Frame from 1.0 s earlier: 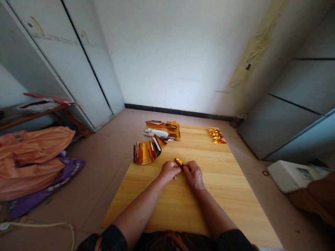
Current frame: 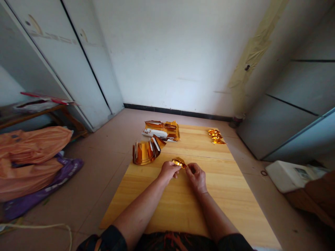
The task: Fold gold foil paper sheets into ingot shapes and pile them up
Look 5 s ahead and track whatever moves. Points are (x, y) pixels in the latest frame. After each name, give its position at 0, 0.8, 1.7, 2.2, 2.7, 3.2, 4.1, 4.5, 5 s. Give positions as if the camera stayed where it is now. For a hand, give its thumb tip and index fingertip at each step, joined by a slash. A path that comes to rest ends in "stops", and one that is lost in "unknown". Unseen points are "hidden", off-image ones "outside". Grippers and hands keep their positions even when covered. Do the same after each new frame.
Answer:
folded gold foil ingot: (179, 162) (220, 148) (217, 143) stops
gold foil sheet with white back: hidden hidden hidden hidden hidden hidden (150, 146) (150, 147) (159, 149)
left hand: (181, 167)/(180, 169) (179, 176)/(181, 177) (179, 178)/(181, 182) (178, 178)/(181, 181) (172, 170)/(175, 171) (153, 149)/(152, 153) (149, 149)/(152, 152) (151, 148)/(152, 153) (154, 148)/(155, 152)
right hand: (187, 167)/(187, 168) (228, 150)/(227, 151) (224, 144)/(224, 146) (224, 145)/(224, 145) (181, 169)/(179, 171) (178, 172)/(176, 174) stops

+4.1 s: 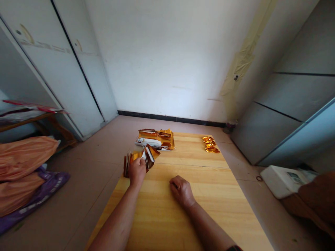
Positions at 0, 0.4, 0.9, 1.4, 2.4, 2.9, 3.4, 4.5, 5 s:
gold foil sheet with white back: (143, 156) (143, 157) (152, 160) (171, 172) (178, 185) (178, 189) (178, 181) stops
left hand: (142, 159)/(145, 163) (144, 159)/(145, 163) (147, 159)/(148, 164) (178, 181)/(176, 174) (169, 197)/(173, 191) (168, 201)/(171, 199) (172, 182)/(173, 172) (171, 180)/(174, 178) (172, 183)/(174, 176)
right hand: (173, 184)/(170, 186) (173, 184)/(170, 186) (173, 183)/(170, 183) (178, 176)/(175, 166) (186, 190)/(180, 187) (188, 197)/(180, 191) (186, 182)/(186, 174) (185, 184)/(184, 185) (184, 184)/(184, 185)

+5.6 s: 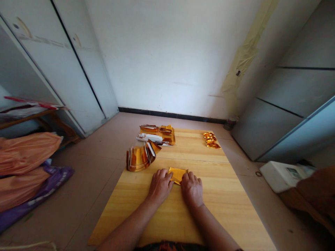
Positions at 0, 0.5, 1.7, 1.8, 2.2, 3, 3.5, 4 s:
left hand: (171, 180)/(173, 174) (170, 178)/(173, 174) (170, 179)/(177, 171) (170, 179)/(177, 171) (169, 179)/(176, 171) (172, 183)/(177, 172) (173, 177)/(175, 175) (172, 171)/(173, 171)
right hand: (184, 179)/(184, 180) (184, 179)/(184, 180) (184, 181)/(180, 177) (178, 184)/(175, 181) (176, 190)/(174, 184) (183, 183)/(183, 185) (183, 182)/(182, 182) (187, 172)/(185, 172)

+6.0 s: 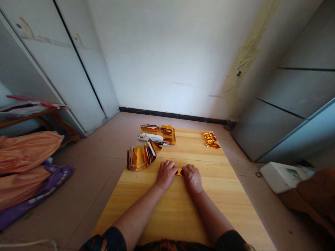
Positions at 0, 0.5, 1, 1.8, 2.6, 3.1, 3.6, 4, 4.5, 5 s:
gold foil sheet with white back: (179, 172) (179, 169) (178, 168) (179, 169) (178, 167) (178, 167) (178, 166) (178, 165) (179, 165) (178, 162)
left hand: (176, 171)/(176, 173) (176, 172)/(178, 171) (173, 174)/(178, 172) (169, 175)/(177, 172) (171, 174)/(177, 171) (171, 173)/(176, 170) (171, 173)/(176, 169) (172, 172)/(177, 169) (171, 173)/(176, 168) (169, 170)/(174, 165)
right hand: (184, 171)/(183, 174) (184, 167)/(183, 170) (180, 170)/(183, 170) (188, 170)/(183, 168) (189, 169)/(184, 170) (187, 169)/(184, 169) (186, 169)/(184, 168) (186, 168)/(184, 168) (189, 172)/(191, 165) (185, 169)/(188, 162)

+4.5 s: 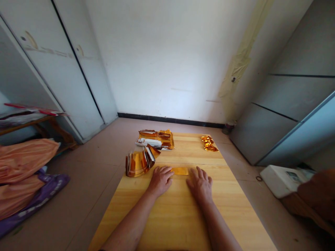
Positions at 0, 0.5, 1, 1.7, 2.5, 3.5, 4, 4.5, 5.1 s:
gold foil sheet with white back: (178, 171) (177, 168) (176, 162) (177, 161) (177, 161) (174, 163) (174, 165) (178, 168) (179, 171)
left hand: (170, 179)/(175, 174) (168, 176)/(173, 171) (168, 170)/(172, 165) (170, 168)/(174, 165) (169, 167)/(174, 163) (165, 171)/(170, 165) (164, 173)/(169, 168) (167, 177)/(174, 172) (173, 175)/(177, 174)
right hand: (189, 178)/(190, 170) (185, 175)/(187, 167) (183, 168)/(185, 161) (184, 166)/(187, 159) (182, 167)/(186, 159) (178, 170)/(184, 162) (177, 173)/(183, 163) (180, 180)/(188, 167) (183, 180)/(181, 173)

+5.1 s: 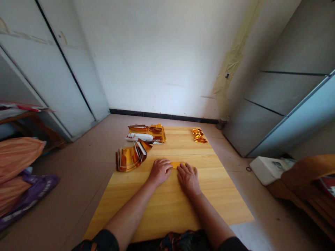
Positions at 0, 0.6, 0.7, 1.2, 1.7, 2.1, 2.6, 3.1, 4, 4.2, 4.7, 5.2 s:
gold foil sheet with white back: (175, 165) (174, 171) (174, 172) (172, 172) (171, 171) (167, 168) (164, 165) (165, 163) (164, 167) (164, 166) (164, 165) (166, 167)
left hand: (169, 170)/(174, 168) (172, 172)/(174, 169) (172, 174)/(174, 170) (167, 173)/(170, 173) (166, 173)/(169, 172) (163, 169)/(167, 169) (160, 167)/(163, 167) (160, 165)/(163, 164) (160, 168)/(163, 168) (160, 168)/(163, 167) (159, 167)/(163, 167) (162, 168)/(164, 167)
right hand: (180, 173)/(177, 167) (181, 176)/(176, 172) (181, 176)/(177, 173) (179, 178)/(174, 174) (178, 178)/(173, 174) (173, 177)/(169, 171) (168, 175)/(164, 169) (168, 172)/(165, 166) (170, 178)/(165, 171) (169, 177)/(165, 170) (168, 173)/(165, 169) (171, 171)/(167, 170)

